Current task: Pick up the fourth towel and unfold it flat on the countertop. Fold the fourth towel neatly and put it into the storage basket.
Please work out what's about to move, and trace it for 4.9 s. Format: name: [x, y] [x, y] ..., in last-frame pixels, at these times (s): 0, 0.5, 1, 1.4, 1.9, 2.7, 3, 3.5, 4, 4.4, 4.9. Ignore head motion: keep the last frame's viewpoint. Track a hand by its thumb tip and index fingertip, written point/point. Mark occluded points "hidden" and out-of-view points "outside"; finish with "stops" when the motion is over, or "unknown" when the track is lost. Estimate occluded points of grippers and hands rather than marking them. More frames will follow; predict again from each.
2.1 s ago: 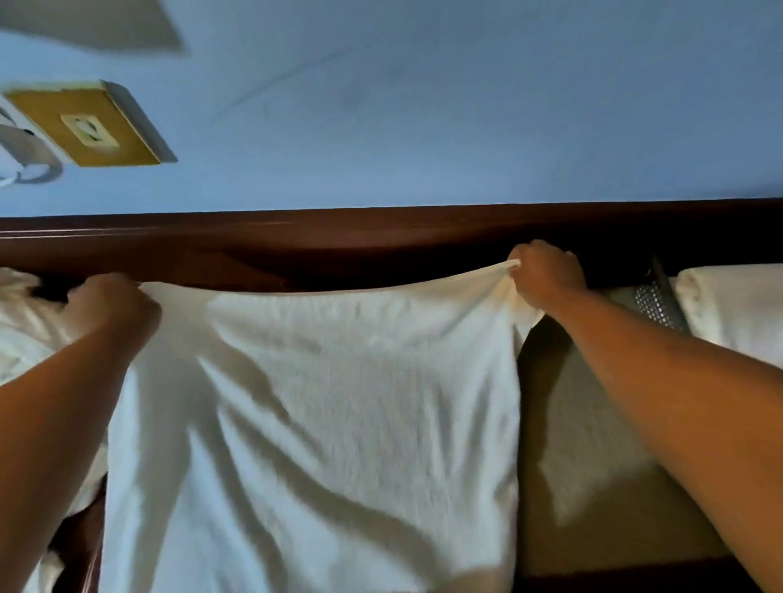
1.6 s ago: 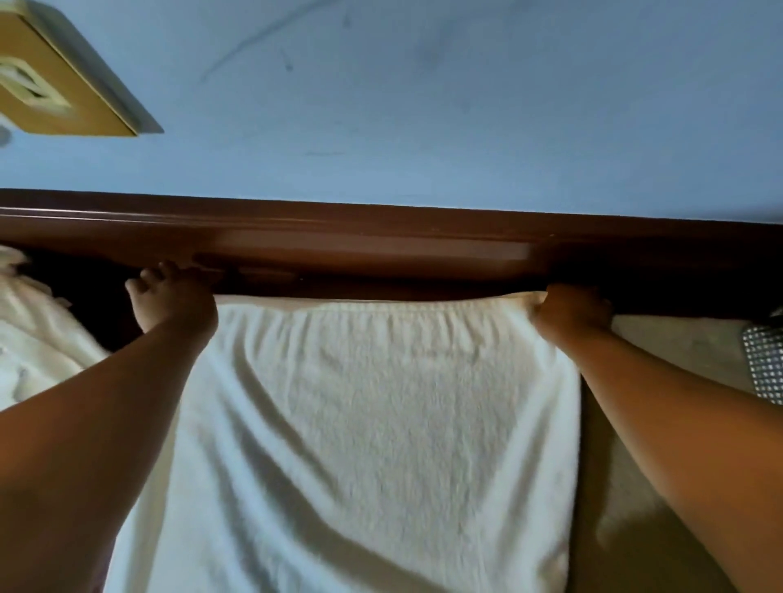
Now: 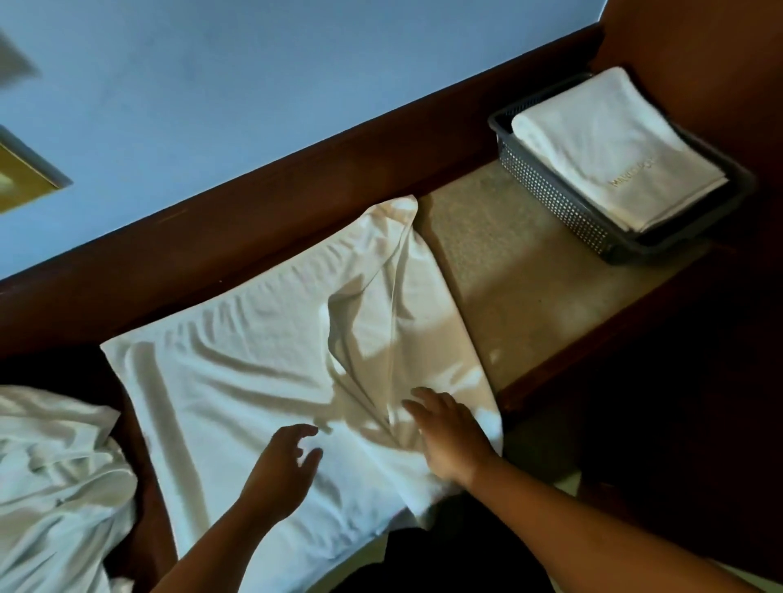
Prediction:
white towel: [306, 391] [302, 389] [321, 372] [349, 354] [367, 356] [400, 373] [403, 349] [393, 327] [403, 319] [411, 320] [344, 355]
left hand: [318, 451]/[315, 430] [339, 466]/[342, 418] [393, 426]/[384, 392] [438, 407]/[424, 357] [459, 399]/[458, 346] [460, 309]/[461, 287] [424, 252]/[429, 237] [398, 239]/[394, 228] [397, 197]/[391, 197] [409, 197]/[400, 192] [296, 341]/[278, 335]
right hand: [430, 437]/[404, 405] [504, 395]/[499, 386] [518, 434]/[514, 415] [575, 421]/[577, 429] [655, 447]/[654, 452] [578, 367]/[585, 356] [510, 295]/[506, 289] [428, 226]/[439, 217] [418, 191]/[428, 198] [440, 205]/[449, 207] [410, 271]/[400, 261]

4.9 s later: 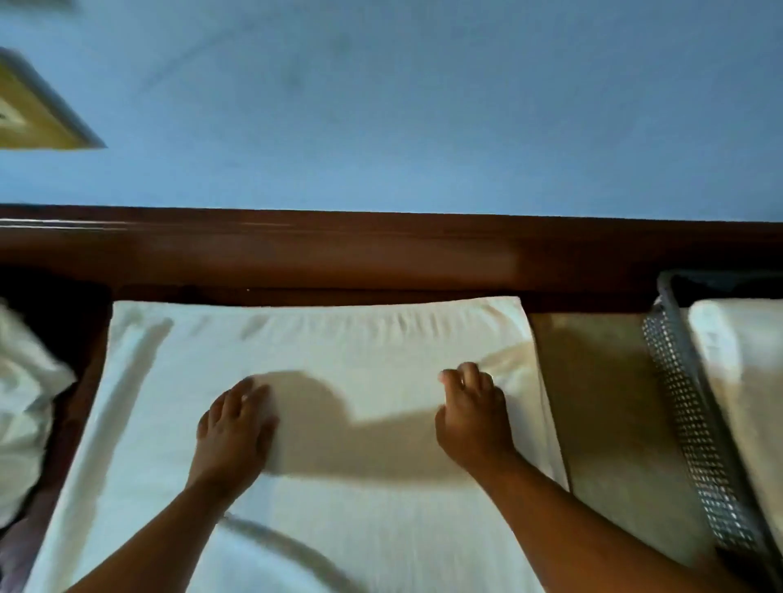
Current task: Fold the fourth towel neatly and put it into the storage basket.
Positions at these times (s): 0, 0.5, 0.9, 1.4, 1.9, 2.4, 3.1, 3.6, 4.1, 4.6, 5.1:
white towel: [318, 471] [318, 471] [318, 471] [246, 481] [305, 462] [305, 462] [352, 428] [404, 445] [373, 488] [367, 516] [382, 445]
left hand: [272, 422]/[262, 395] outside/[16, 584] [67, 570]/[31, 538] [79, 486]/[82, 458] [213, 405]/[216, 356] [465, 457]/[467, 389] [553, 551]/[576, 558] [602, 548]/[624, 537] [535, 575]/[555, 548] [413, 441]/[418, 396] [442, 367]/[438, 322]
right hand: [447, 413]/[444, 390] [217, 538]/[206, 504] [117, 531]/[101, 488] [122, 395]/[130, 347] [326, 398]/[363, 361] [510, 427]/[552, 402] outside outside outside [494, 445]/[509, 406] [508, 314]/[519, 320]

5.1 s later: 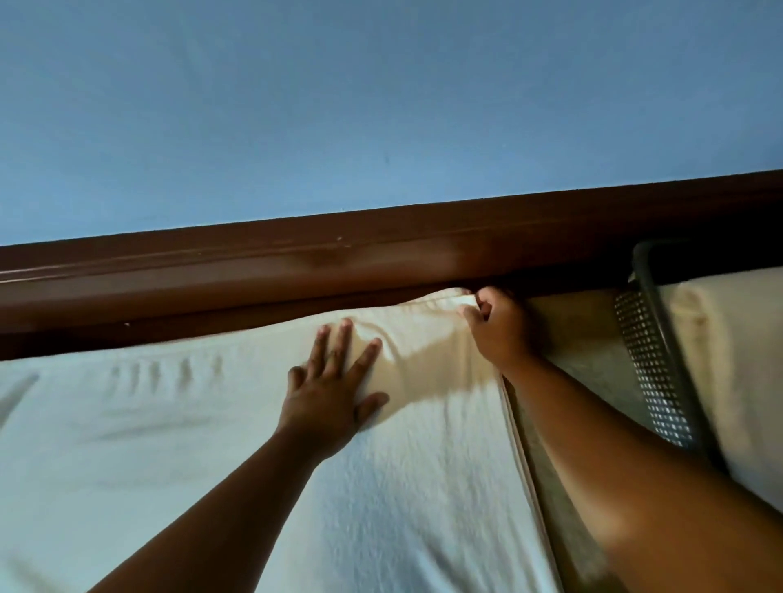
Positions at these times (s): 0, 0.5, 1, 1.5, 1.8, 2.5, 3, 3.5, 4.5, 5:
white towel: [318, 501] [232, 536] outside [160, 577] [165, 574] [235, 527] [305, 512] [360, 498] [351, 550] [354, 541]
left hand: [385, 391]/[376, 335] [67, 548]/[14, 521] outside outside outside outside outside outside outside outside
right hand: [462, 309]/[474, 315] [321, 471]/[313, 424] outside outside outside [32, 471]/[16, 478] [145, 430]/[124, 425] [298, 474]/[274, 432] outside outside

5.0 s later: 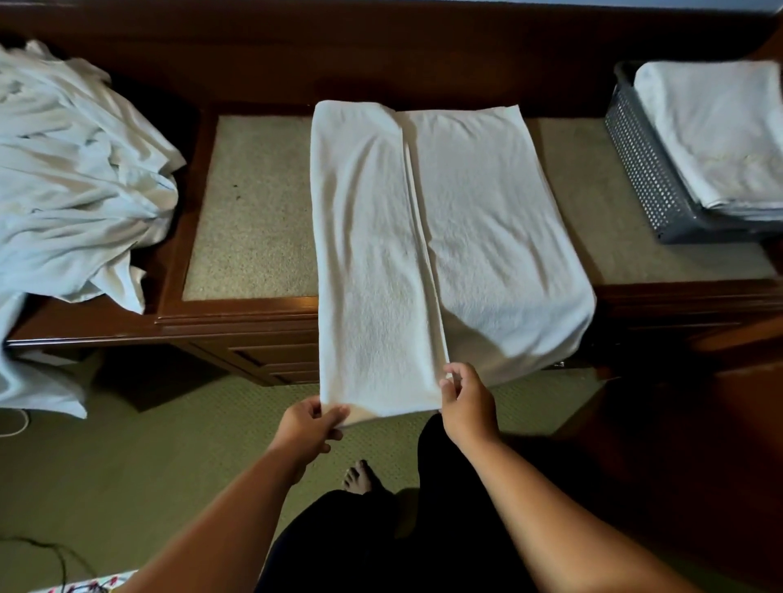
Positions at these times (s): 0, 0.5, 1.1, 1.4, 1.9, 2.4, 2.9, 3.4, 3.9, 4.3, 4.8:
white towel: [434, 257] [435, 258] [437, 258] [435, 242] [435, 242] [435, 242] [435, 242] [435, 242] [424, 216] [464, 198] [404, 238]
left hand: [344, 410]/[340, 407] [344, 409]/[338, 407] [343, 410]/[340, 409] [312, 371]/[303, 347] [366, 286]/[351, 259] [362, 198]/[351, 179] [364, 142]/[352, 119] [432, 180]/[440, 167] [544, 262]/[589, 256] [566, 255]/[575, 265] [444, 175]/[454, 179]
right hand: [445, 382]/[442, 375] [439, 387]/[440, 390] [446, 411]/[447, 407] [430, 370]/[430, 357] [400, 262]/[415, 240] [393, 165]/[414, 162] [415, 105]/[418, 90] [500, 200]/[505, 194] [565, 306]/[592, 293] [580, 314]/[583, 312] [522, 337]/[534, 328]

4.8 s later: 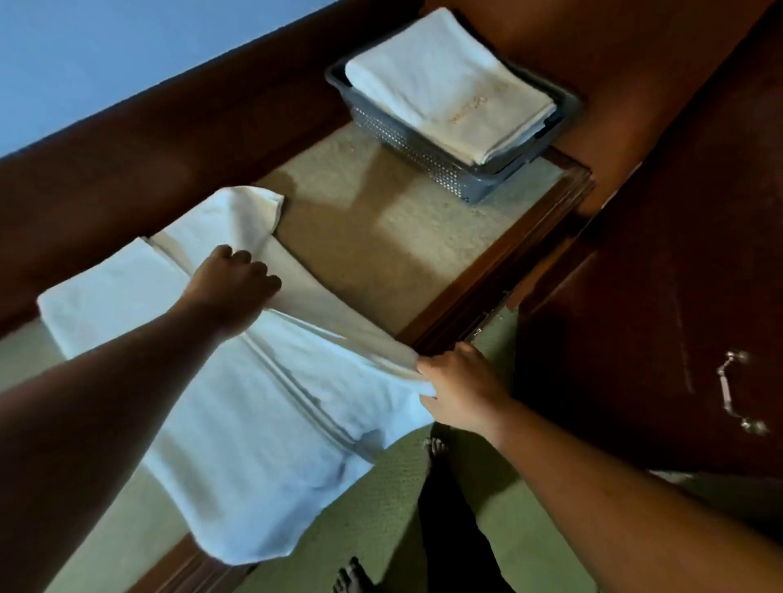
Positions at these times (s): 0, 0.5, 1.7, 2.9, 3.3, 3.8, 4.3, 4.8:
white towel: [245, 379] [228, 395] [211, 396] [173, 342] [182, 350] [200, 387] [207, 395] [205, 396]
left hand: [228, 303]/[242, 300] [123, 402]/[139, 380] [192, 451]/[174, 424] [66, 302]/[70, 315] [81, 308]/[76, 330] [145, 405]/[134, 432] [238, 534]/[229, 545] [261, 536]/[223, 570]
right hand: [424, 400]/[427, 383] [339, 526]/[338, 509] [258, 377]/[234, 344] [133, 278]/[100, 259] [159, 273]/[110, 255] [258, 391]/[226, 354] [290, 440]/[287, 381] [337, 434]/[352, 391]

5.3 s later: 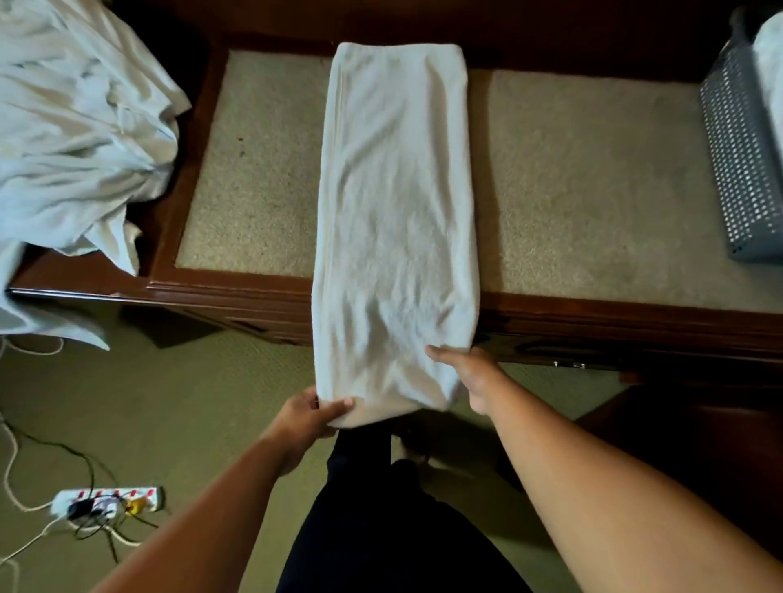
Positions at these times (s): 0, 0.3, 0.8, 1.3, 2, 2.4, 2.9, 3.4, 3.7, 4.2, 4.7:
white towel: [395, 238] [396, 245] [399, 259] [372, 300] [336, 339] [358, 236] [375, 175] [384, 192] [386, 199] [384, 184] [388, 187]
left hand: [358, 406]/[348, 397] [334, 412]/[330, 409] [315, 410]/[309, 379] [279, 454]/[300, 453] [228, 484]/[235, 437] [220, 213]/[235, 231] [305, 54]/[311, 78] [336, 94]/[334, 108] [341, 136]/[341, 130] [348, 111]/[345, 120] [354, 91]/[334, 87]
right hand: [422, 352]/[434, 350] [441, 398]/[448, 404] [475, 405]/[471, 410] [462, 452]/[479, 441] [470, 495]/[453, 469] [508, 256]/[505, 246] [473, 84]/[477, 98] [462, 123]/[463, 115] [452, 143]/[452, 139] [456, 125]/[469, 126] [458, 107]/[466, 110]

